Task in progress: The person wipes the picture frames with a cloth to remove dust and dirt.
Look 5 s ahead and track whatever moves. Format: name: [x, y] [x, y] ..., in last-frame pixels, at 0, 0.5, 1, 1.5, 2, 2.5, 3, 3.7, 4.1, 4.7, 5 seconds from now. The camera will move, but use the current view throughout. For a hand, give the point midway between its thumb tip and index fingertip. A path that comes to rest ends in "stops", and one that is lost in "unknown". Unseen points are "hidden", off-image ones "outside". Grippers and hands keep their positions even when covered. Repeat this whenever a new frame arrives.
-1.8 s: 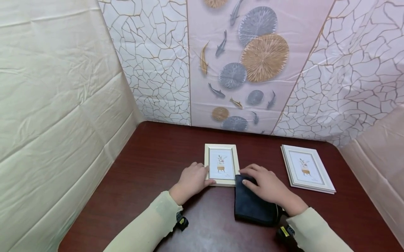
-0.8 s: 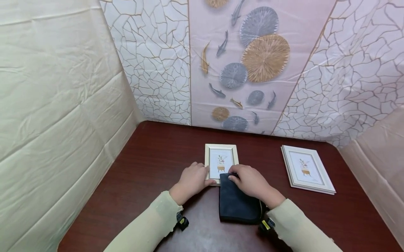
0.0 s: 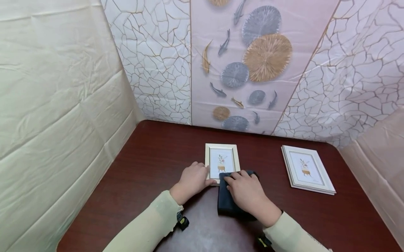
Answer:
dark blue cloth with yellow trim: [237, 195] [237, 193] [235, 187] [234, 176] [235, 167] [234, 164] [234, 164] [229, 164] stops
right hand: [229, 182] [230, 180] [229, 174] [229, 166] [229, 159] [228, 156] [228, 157] [220, 157] [217, 157] [220, 154] [220, 155]

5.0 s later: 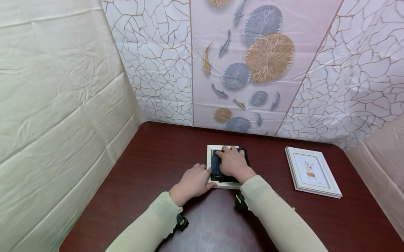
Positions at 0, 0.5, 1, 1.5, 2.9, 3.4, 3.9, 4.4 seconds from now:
dark blue cloth with yellow trim: [230, 166] [230, 169] [230, 176] [231, 177] [231, 182] [232, 193] [234, 199] [235, 201]
right hand: [222, 157] [222, 160] [222, 167] [222, 169] [226, 172] [227, 182] [228, 190] [226, 187]

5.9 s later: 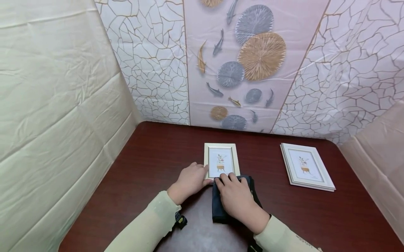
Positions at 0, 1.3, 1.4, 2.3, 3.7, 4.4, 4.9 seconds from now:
dark blue cloth with yellow trim: [232, 200] [244, 204] [245, 205] [246, 205] [247, 206] [234, 217] [225, 214]
right hand: [222, 184] [240, 182] [242, 182] [242, 185] [247, 185] [233, 196] [223, 193]

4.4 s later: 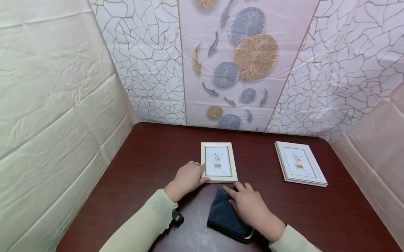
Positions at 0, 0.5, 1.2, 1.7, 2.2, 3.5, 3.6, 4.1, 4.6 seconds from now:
dark blue cloth with yellow trim: [231, 214] [222, 211] [223, 210] [225, 210] [224, 210] [207, 210] [208, 210] [203, 205] [204, 199]
cream picture frame with plant print: [218, 162] [218, 162] [218, 162] [218, 161] [224, 161] [232, 163] stops
left hand: [212, 171] [212, 171] [224, 184] [237, 206] [233, 206] [231, 199] [230, 200] [222, 190] [225, 183]
right hand: [229, 193] [220, 191] [236, 171] [234, 174] [240, 174] [249, 176] stops

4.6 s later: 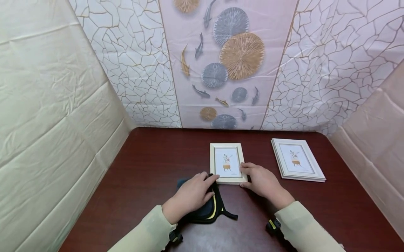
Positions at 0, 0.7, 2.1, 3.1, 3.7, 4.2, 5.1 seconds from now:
dark blue cloth with yellow trim: [199, 200] [199, 198] [201, 187] [202, 173] [203, 167] [202, 167] [202, 185]
left hand: [220, 183] [220, 183] [218, 169] [217, 158] [218, 152] [218, 153] [219, 169]

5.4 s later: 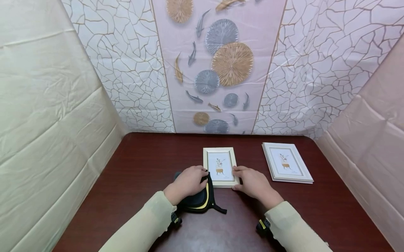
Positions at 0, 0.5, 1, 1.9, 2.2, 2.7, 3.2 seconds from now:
dark blue cloth with yellow trim: [194, 193] [193, 200] [193, 203] [197, 202] [200, 202] [210, 201] [212, 201]
left hand: [212, 176] [212, 182] [212, 185] [216, 188] [219, 187] [230, 188] [232, 187]
right hand: [236, 179] [236, 178] [236, 179] [235, 178] [235, 178] [235, 178] [231, 172]

